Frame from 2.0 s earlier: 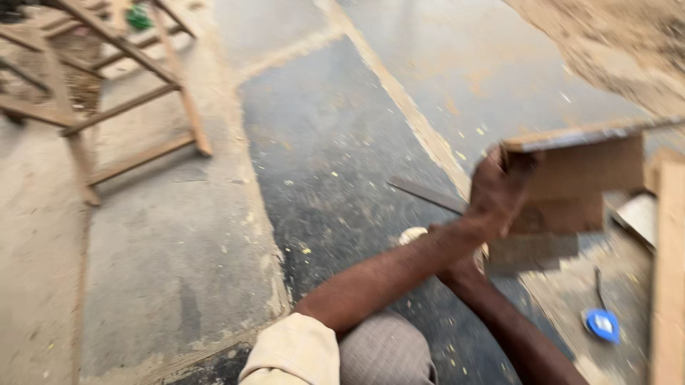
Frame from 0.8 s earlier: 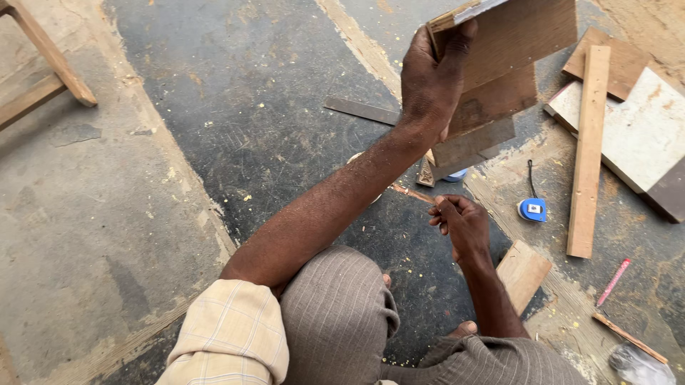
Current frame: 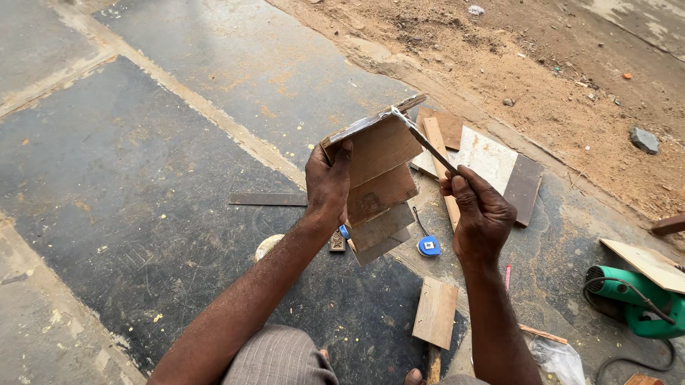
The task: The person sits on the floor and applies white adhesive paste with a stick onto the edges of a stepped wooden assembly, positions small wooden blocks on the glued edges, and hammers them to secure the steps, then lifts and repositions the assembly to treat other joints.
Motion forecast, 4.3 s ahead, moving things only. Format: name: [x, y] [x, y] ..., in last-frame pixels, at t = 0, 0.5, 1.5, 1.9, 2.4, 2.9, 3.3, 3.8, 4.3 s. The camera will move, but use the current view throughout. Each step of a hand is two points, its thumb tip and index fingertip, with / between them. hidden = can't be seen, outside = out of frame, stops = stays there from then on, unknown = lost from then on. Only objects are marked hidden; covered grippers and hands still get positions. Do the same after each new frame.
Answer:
stepped wooden assembly: [378, 184] [385, 185] [387, 186] [389, 190] [393, 185] [390, 192] [392, 198] [397, 199] [398, 198]
glue-tipped stick: [428, 145] [456, 140] [393, 169] [430, 146] [364, 183] [431, 164] [406, 179] [475, 164] [487, 167]
left hand: [347, 141]/[345, 144] [356, 147]/[354, 149] [361, 147]/[360, 149] [371, 148]/[365, 151] [372, 149]/[367, 154] [373, 150]/[367, 154] [375, 154]/[372, 159] stops
right hand: [463, 181]/[466, 167] [471, 182]/[478, 170] [421, 210]/[425, 198] [451, 187]/[456, 175] [393, 225]/[398, 212] [448, 205]/[454, 195] [422, 222]/[429, 210] [473, 206]/[482, 197] [483, 209]/[489, 201]

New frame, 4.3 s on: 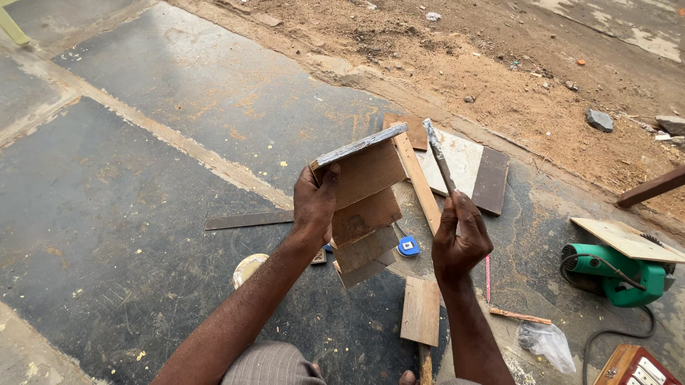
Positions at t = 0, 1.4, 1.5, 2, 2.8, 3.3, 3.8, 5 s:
stepped wooden assembly: [364, 203] [369, 212] [368, 211] [367, 209] [365, 209] [367, 210] [345, 186] [319, 190]
glue-tipped stick: [441, 163] [389, 181] [418, 168] [366, 198] [418, 168] [450, 164] [312, 280] hidden
left hand: [334, 166]/[333, 166] [340, 168]/[341, 167] [339, 168]/[339, 167] [340, 169]/[341, 169] [336, 170]/[335, 169] [338, 169]/[337, 167] [301, 150]/[303, 148] [282, 158]/[284, 154]
right hand: [443, 203]/[447, 195] [419, 214]/[423, 203] [425, 210]/[427, 201] [393, 230]/[397, 219] [428, 208]/[434, 198] [465, 195]/[469, 188] [334, 285]/[335, 275] [266, 280]/[275, 276]

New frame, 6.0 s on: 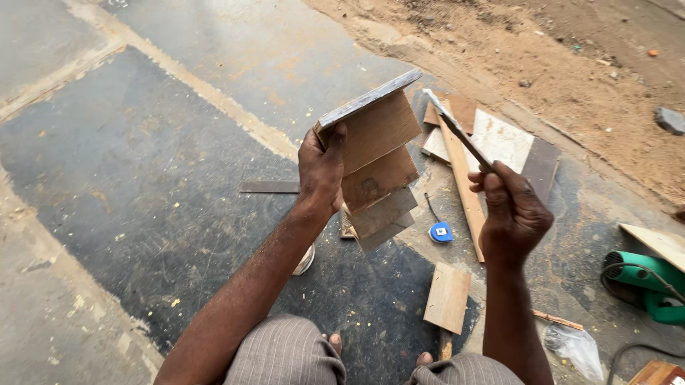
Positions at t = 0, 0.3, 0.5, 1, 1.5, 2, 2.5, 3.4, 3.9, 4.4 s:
stepped wooden assembly: [377, 166] [387, 172] [389, 173] [390, 174] [394, 176] [394, 175] [400, 177] [402, 185] [408, 185] [409, 182]
glue-tipped stick: [460, 134] [470, 125] [476, 125] [460, 134] [469, 131] [411, 162] [419, 152] [474, 123] [514, 129] [468, 152]
left hand: [342, 125]/[339, 124] [353, 129]/[352, 127] [358, 133]/[357, 131] [362, 135]/[360, 134] [363, 134]/[361, 134] [368, 133]/[367, 133] [371, 134]/[368, 135] [390, 142]/[385, 144] [391, 143]/[386, 145] [386, 140]/[382, 143]
right hand: [491, 181]/[494, 166] [491, 166]/[497, 154] [492, 167]/[499, 154] [483, 173]/[490, 162] [488, 174]/[493, 161] [435, 195]/[438, 183] [438, 198]/[441, 186] [517, 145]/[509, 148] [551, 164]/[541, 159] [480, 193]/[471, 177]

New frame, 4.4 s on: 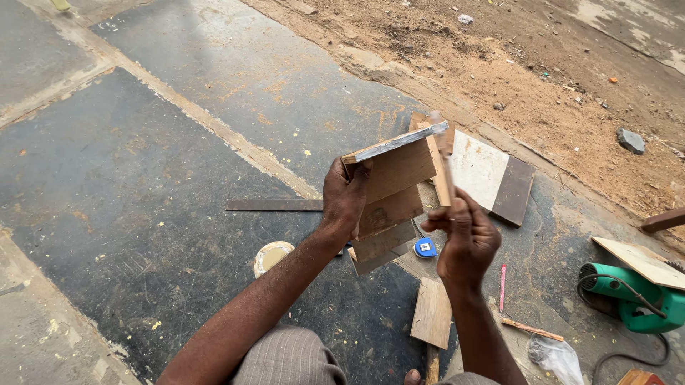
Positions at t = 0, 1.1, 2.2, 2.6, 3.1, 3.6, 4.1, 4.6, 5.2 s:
stepped wooden assembly: [391, 200] [374, 181] [557, 337] outside outside outside outside stops
glue-tipped stick: [445, 171] [428, 243] hidden hidden hidden hidden hidden hidden hidden
small plywood block with nails: [432, 313] [432, 313] outside outside outside outside outside outside outside
left hand: [368, 160]/[365, 163] [342, 143]/[341, 144] unknown
right hand: [457, 209]/[449, 195] [461, 271]/[453, 256] outside outside outside outside outside outside outside

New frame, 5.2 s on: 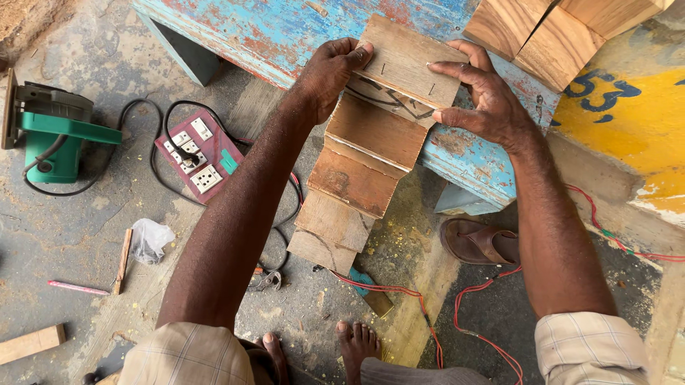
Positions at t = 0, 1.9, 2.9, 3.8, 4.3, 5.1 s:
small plywood block with nails: [410, 62] [444, 72] [418, 67] stops
wooden-handled hammer: hidden [165, 371] [310, 351] stops
left hand: [370, 45]/[374, 59] [229, 357]/[235, 332] [384, 39]/[391, 56] [393, 51]/[395, 63] [393, 52]/[395, 65] [361, 80]/[366, 56]
right hand: [436, 125]/[432, 71] [460, 121]/[463, 90] [434, 122]/[437, 88] [446, 122]/[470, 107] [448, 119]/[449, 111] [450, 113]/[449, 107]

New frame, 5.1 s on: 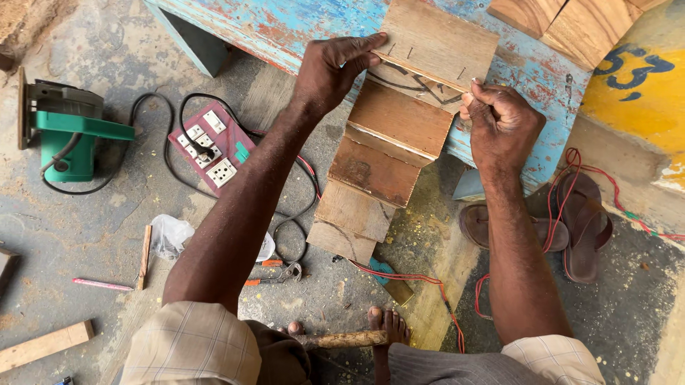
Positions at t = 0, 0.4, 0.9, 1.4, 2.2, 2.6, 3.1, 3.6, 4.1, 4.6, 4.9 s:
stepped wooden assembly: [380, 163] [380, 163] [380, 163] [381, 164] [375, 165] [371, 173] [374, 171] stops
small plywood block with nails: [439, 45] [438, 49] [431, 48] [432, 53] [410, 55] [409, 68] [415, 67] [427, 65] stops
left hand: [376, 62]/[381, 36] [374, 61]/[378, 41] [392, 9]/[381, 9] [422, 32]/[406, 22] [400, 35]/[383, 42] [399, 48]/[387, 47] [406, 48]/[381, 52] [417, 42]/[393, 43] [419, 42]/[388, 46] [420, 43]/[392, 34] [419, 42]/[390, 34]
right hand: [471, 95]/[471, 88] [472, 92]/[470, 87] [472, 97]/[468, 85] [471, 105]/[468, 84] [452, 144]/[478, 116] [427, 130]/[433, 124] [464, 145]/[478, 123] [453, 114]/[465, 105] [457, 113]/[464, 99] [455, 112]/[461, 101] [475, 129]/[496, 99]

